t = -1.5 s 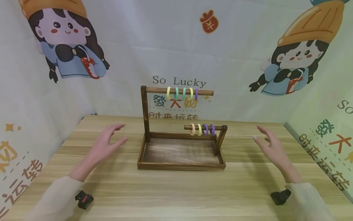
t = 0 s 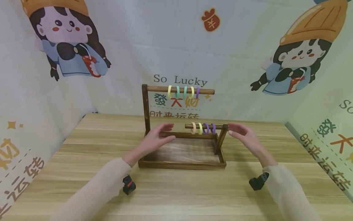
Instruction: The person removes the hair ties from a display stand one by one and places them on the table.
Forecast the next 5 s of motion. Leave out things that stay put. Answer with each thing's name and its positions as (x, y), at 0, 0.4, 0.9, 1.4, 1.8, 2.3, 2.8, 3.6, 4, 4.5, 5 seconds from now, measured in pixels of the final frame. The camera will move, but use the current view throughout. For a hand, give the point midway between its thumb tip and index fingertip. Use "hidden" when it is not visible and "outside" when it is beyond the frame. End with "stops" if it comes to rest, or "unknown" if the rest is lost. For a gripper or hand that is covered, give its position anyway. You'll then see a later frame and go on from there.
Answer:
peach hair tie: (194, 128) (194, 128) (194, 128) (194, 128) (194, 127) (194, 127) (189, 127) (176, 131) (167, 138) (158, 147) (152, 157)
left hand: (170, 129) (178, 125) (185, 125) (190, 125) (191, 126) (191, 126) (187, 125) (175, 130) (167, 136) (160, 144) (154, 154)

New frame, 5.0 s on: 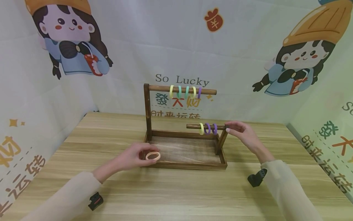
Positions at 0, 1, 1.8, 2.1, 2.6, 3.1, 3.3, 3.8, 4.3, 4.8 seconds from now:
peach hair tie: (153, 156) (131, 170) (122, 173) (121, 173) stops
left hand: (155, 154) (136, 166) (128, 170) (127, 170) (128, 168) (144, 163) (152, 163) (165, 156) (173, 143) (178, 139)

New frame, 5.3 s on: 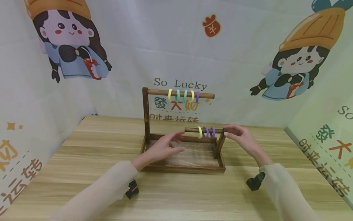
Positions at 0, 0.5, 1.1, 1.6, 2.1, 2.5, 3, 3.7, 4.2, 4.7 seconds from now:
yellow hair tie: (200, 132) (200, 132) (200, 132) (200, 132) (200, 131) (199, 131) (194, 130) (181, 129) (175, 135) (172, 142)
left hand: (180, 138) (184, 131) (192, 126) (197, 128) (198, 130) (197, 130) (193, 129) (181, 128) (175, 133) (173, 140)

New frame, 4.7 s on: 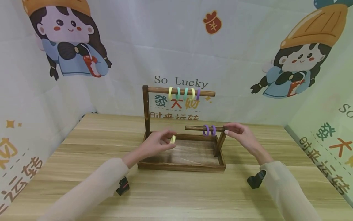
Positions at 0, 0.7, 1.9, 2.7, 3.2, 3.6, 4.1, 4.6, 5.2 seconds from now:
yellow hair tie: (173, 140) (167, 148) (154, 174) (142, 178) (141, 178) (139, 179) stops
left hand: (173, 138) (168, 145) (157, 171) (145, 176) (144, 176) (143, 177) (151, 170) (166, 161) (175, 147)

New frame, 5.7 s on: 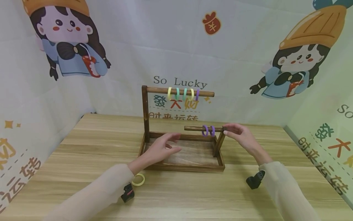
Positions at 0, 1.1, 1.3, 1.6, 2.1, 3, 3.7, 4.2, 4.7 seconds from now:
purple hair tie: (206, 131) (206, 131) (206, 131) (206, 131) (206, 131) (207, 130) (199, 126) (191, 123) (186, 124)
left hand: (177, 139) (188, 125) (192, 124) (196, 124) (201, 126) (202, 129) (196, 126) (190, 123) (185, 125)

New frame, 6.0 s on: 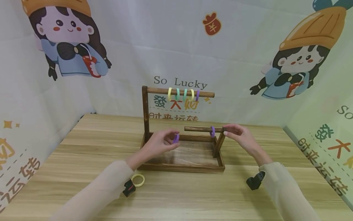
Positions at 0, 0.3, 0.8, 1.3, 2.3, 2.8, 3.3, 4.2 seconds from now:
purple hair tie: (176, 139) (176, 145) (173, 154) (171, 168) (163, 180) (161, 183) stops
left hand: (176, 138) (175, 143) (173, 153) (171, 165) (164, 178) (161, 180) (168, 170) (175, 132)

